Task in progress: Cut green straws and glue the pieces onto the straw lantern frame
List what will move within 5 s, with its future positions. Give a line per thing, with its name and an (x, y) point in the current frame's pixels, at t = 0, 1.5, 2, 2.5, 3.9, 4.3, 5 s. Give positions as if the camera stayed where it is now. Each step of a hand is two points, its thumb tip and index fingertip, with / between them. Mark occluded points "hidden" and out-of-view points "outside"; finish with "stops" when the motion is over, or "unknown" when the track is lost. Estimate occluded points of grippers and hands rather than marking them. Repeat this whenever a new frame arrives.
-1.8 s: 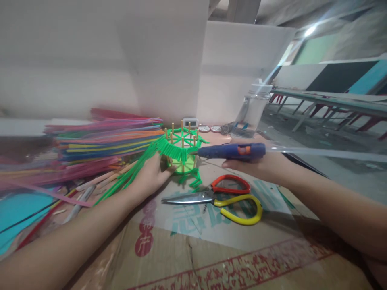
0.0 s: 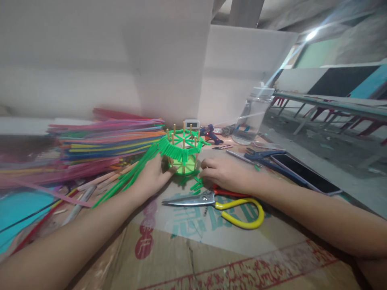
right hand: (205, 178)/(202, 179) (194, 159)/(195, 168) (191, 161)/(192, 169) (189, 161)/(192, 171) (201, 168)/(190, 161) (195, 166)/(198, 177) (189, 165)/(193, 174)

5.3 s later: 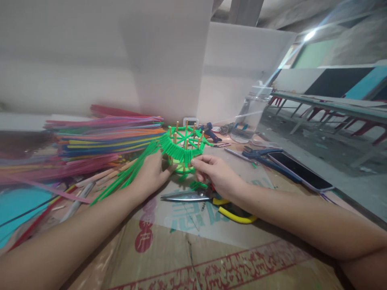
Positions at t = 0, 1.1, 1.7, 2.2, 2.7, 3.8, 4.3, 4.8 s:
blue hot glue gun: (208, 129) (208, 129) (208, 129) (208, 129) (208, 130) (240, 140) (229, 159) (228, 159)
left hand: (178, 165)/(172, 163) (175, 164)/(170, 164) (175, 165)/(167, 167) (175, 164)/(167, 165) (175, 163)/(171, 163) (175, 163)/(169, 162) (174, 163)/(169, 159) (173, 163)/(169, 155)
right hand: (189, 160)/(193, 168) (226, 212)/(209, 218) unknown

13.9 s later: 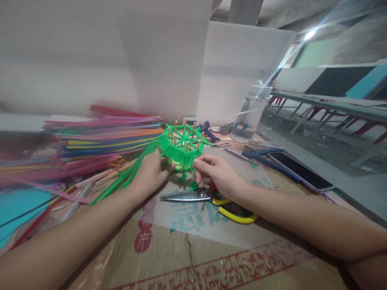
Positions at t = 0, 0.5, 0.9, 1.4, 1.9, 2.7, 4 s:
right hand: (193, 160)/(195, 168) (196, 161)/(201, 169) (202, 164)/(191, 157) (198, 165)/(191, 151) (195, 168)/(191, 153) (200, 163)/(191, 155) (228, 143)/(224, 141)

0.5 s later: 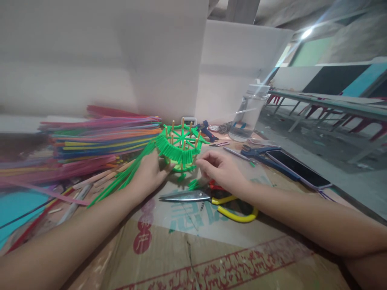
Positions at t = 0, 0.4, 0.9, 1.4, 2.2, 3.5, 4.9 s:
small metal snips: (219, 143) (219, 143) (219, 143) (219, 143) (219, 143) (220, 143) (210, 149)
left hand: (174, 164)/(170, 160) (174, 164)/(171, 159) (173, 163)/(167, 162) (174, 164)/(171, 158) (173, 163)/(169, 163) (177, 164)/(169, 165) (178, 168)/(172, 174)
right hand: (194, 160)/(200, 168) (201, 163)/(190, 157) (196, 164)/(190, 150) (193, 168)/(189, 152) (199, 162)/(190, 154) (226, 142)/(223, 140) (209, 153)/(211, 149)

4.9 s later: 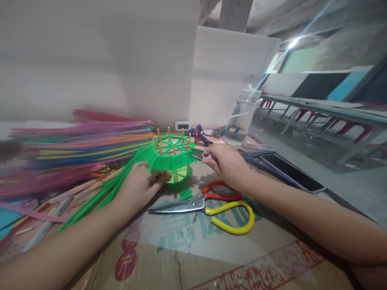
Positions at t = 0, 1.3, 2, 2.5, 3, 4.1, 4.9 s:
small metal snips: (202, 156) (207, 152) (203, 156) (214, 147) hidden hidden (213, 148)
left hand: (169, 176)/(164, 182) (168, 174)/(164, 181) (169, 174)/(164, 181) (151, 166)/(157, 155) (162, 171)/(164, 168) stops
right hand: (201, 160)/(204, 155) (205, 155)/(207, 157) (203, 159)/(205, 160) (220, 145)/(215, 138) (209, 144)/(209, 138) (181, 143)/(183, 149) (244, 124)/(240, 124)

